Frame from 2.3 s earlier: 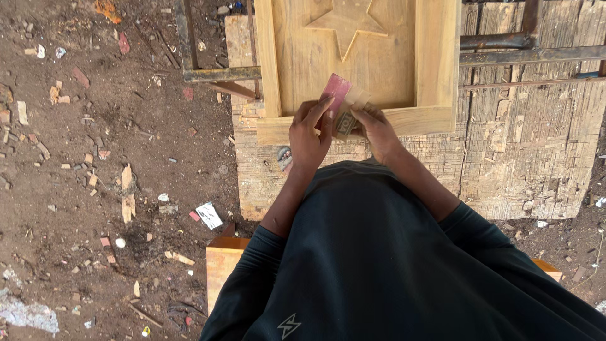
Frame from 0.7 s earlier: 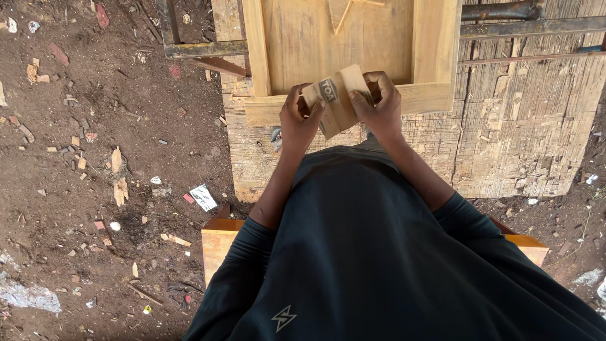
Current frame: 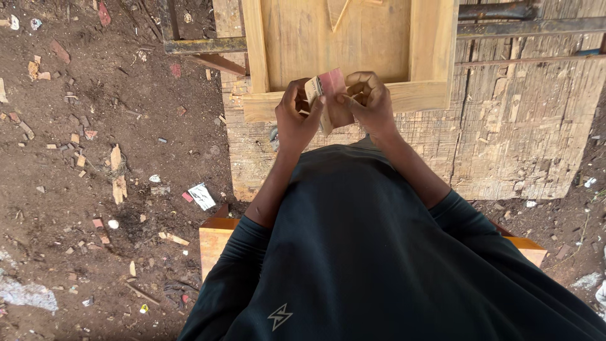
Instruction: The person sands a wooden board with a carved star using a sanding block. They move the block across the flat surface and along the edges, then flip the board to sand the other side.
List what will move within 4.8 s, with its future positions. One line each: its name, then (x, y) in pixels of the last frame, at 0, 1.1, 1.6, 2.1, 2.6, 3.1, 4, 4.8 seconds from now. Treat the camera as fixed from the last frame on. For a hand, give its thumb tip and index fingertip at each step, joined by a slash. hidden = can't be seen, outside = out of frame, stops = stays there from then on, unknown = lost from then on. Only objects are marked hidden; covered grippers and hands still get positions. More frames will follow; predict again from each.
folded reddish sandpaper: (329, 99) (332, 92) (355, 59) (351, 58) (298, 74) (336, 66) (376, 53) (363, 55)
left hand: (319, 97)/(312, 84) (323, 102)/(313, 95) (312, 108)/(262, 77) (314, 104)/(258, 75) (313, 113)/(252, 78) (311, 115)/(254, 80) (312, 116)/(256, 78) (309, 117)/(265, 76)
right hand: (342, 97)/(348, 82) (340, 93)/(344, 91) (364, 68)/(359, 69) (343, 67)/(350, 57) (306, 79)/(296, 73) (334, 74)/(324, 64) (362, 55)/(358, 49) (357, 63)/(351, 56)

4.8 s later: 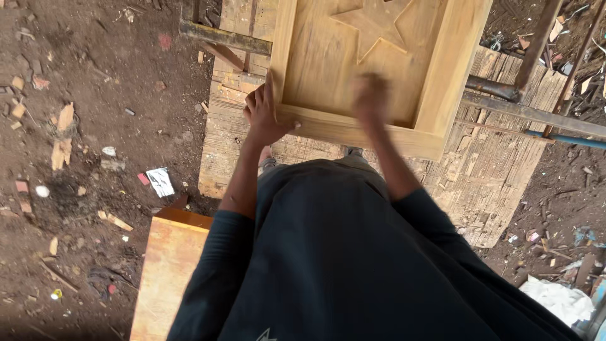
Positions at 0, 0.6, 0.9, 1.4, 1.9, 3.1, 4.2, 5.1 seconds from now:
folded reddish sandpaper: (365, 83) (398, 77) (329, 90) (379, 88) (373, 86) (313, 98) (391, 84) (384, 80)
right hand: (358, 89)/(354, 80) (385, 76)/(386, 67) (343, 96)/(336, 87) (374, 90)/(371, 82) (368, 86)/(362, 77) (339, 97)/(333, 89) (378, 81)/(377, 77) (368, 81)/(366, 73)

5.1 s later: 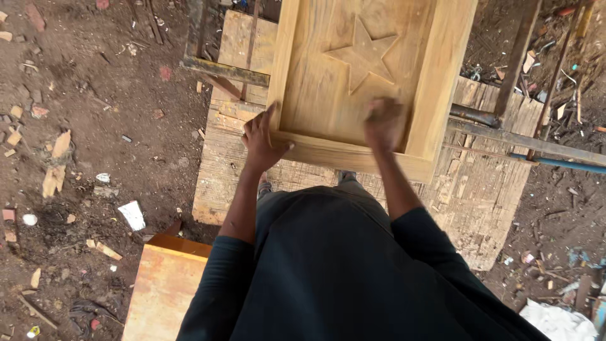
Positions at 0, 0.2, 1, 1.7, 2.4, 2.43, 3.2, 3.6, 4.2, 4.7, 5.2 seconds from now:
folded reddish sandpaper: (377, 106) (337, 109) (381, 101) (320, 114) (352, 97) (336, 105) (379, 96) (384, 101) (331, 112) (312, 117) (307, 117)
left hand: (291, 146)/(273, 103) (294, 148)/(274, 108) (304, 158)/(271, 101) (304, 152)/(272, 98) (304, 152)/(272, 104) (304, 150)/(272, 102) (301, 153)/(270, 104) (300, 150)/(271, 103) (294, 147)/(271, 102) stops
right hand: (362, 107)/(360, 100) (344, 116)/(340, 110) (373, 108)/(369, 103) (335, 120)/(330, 110) (353, 108)/(348, 101) (343, 113)/(337, 107) (363, 105)/(359, 100) (365, 106)/(363, 98) (334, 114)/(334, 108) (328, 117)/(323, 111) (320, 116)/(314, 112)

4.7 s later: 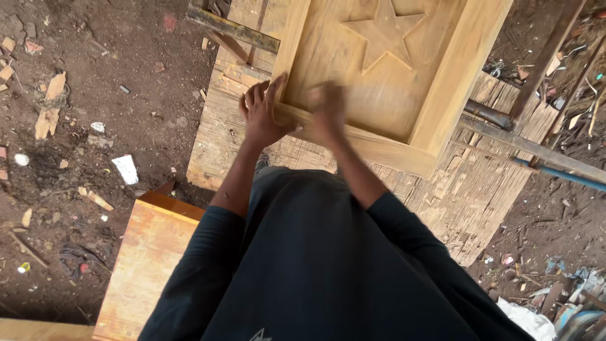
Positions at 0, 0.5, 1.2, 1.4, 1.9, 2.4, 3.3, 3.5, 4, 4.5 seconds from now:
folded reddish sandpaper: (319, 94) (314, 94) (395, 80) (327, 92) (355, 84) (398, 86) (421, 107) (421, 109) (421, 108) (418, 104)
left hand: (300, 130)/(280, 73) (298, 127)/(278, 72) (299, 120)/(274, 70) (304, 120)/(279, 68) (306, 118)/(278, 69) (304, 119)/(277, 71) (356, 144)/(360, 100) (378, 137)/(377, 95) (368, 139)/(367, 97) (299, 106)/(321, 84)
right hand: (337, 96)/(332, 88) (329, 94)/(323, 89) (388, 85)/(389, 76) (339, 94)/(336, 87) (357, 86)/(353, 82) (373, 86)/(365, 79) (425, 113)/(420, 110) (427, 113)/(423, 111) (423, 111)/(420, 110) (419, 109)/(416, 109)

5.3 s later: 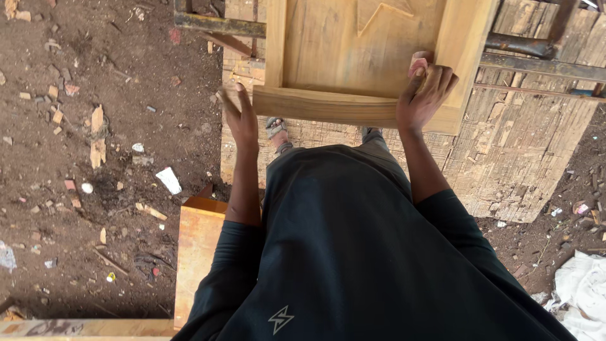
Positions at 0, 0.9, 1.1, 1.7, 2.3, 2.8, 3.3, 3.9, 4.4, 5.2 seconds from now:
folded reddish sandpaper: (420, 64) (417, 60) (418, 61) (405, 65) (401, 66) (399, 68) (404, 67) (393, 65) (381, 65) (380, 69)
left hand: (242, 87)/(219, 84) (318, 116)/(275, 80) (320, 119)/(277, 81) (321, 119)/(278, 80) (321, 118)/(279, 80) (321, 122)/(280, 81) (317, 125)/(282, 81) (318, 127)/(284, 83) (315, 130)/(282, 84) (314, 132)/(282, 88)
right hand: (423, 69)/(423, 72) (421, 67)/(421, 66) (418, 66)/(422, 69) (388, 70)/(400, 70) (391, 75)/(394, 75) (391, 77)/(396, 71) (366, 104)/(388, 71) (390, 77)/(389, 66) (393, 73)/(380, 65) (379, 83)/(380, 67)

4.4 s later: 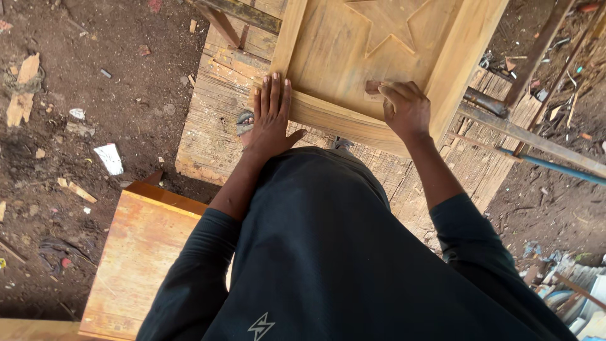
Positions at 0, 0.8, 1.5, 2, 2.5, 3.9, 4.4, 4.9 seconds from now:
folded reddish sandpaper: (381, 88) (378, 92) (378, 95) (375, 95) (379, 85) (309, 84) (325, 86) (346, 80)
left hand: (305, 133)/(285, 80) (304, 135)/(285, 84) (303, 137)/(285, 86) (301, 137)/(284, 85) (304, 134)/(286, 83) (304, 138)/(285, 84) (306, 135)/(283, 86) (306, 124)/(261, 70)
right hand: (390, 98)/(381, 88) (374, 104)/(380, 90) (376, 108)/(381, 91) (373, 110)/(375, 92) (382, 99)/(378, 85) (323, 94)/(304, 84) (338, 95)/(321, 81) (350, 92)/(338, 79)

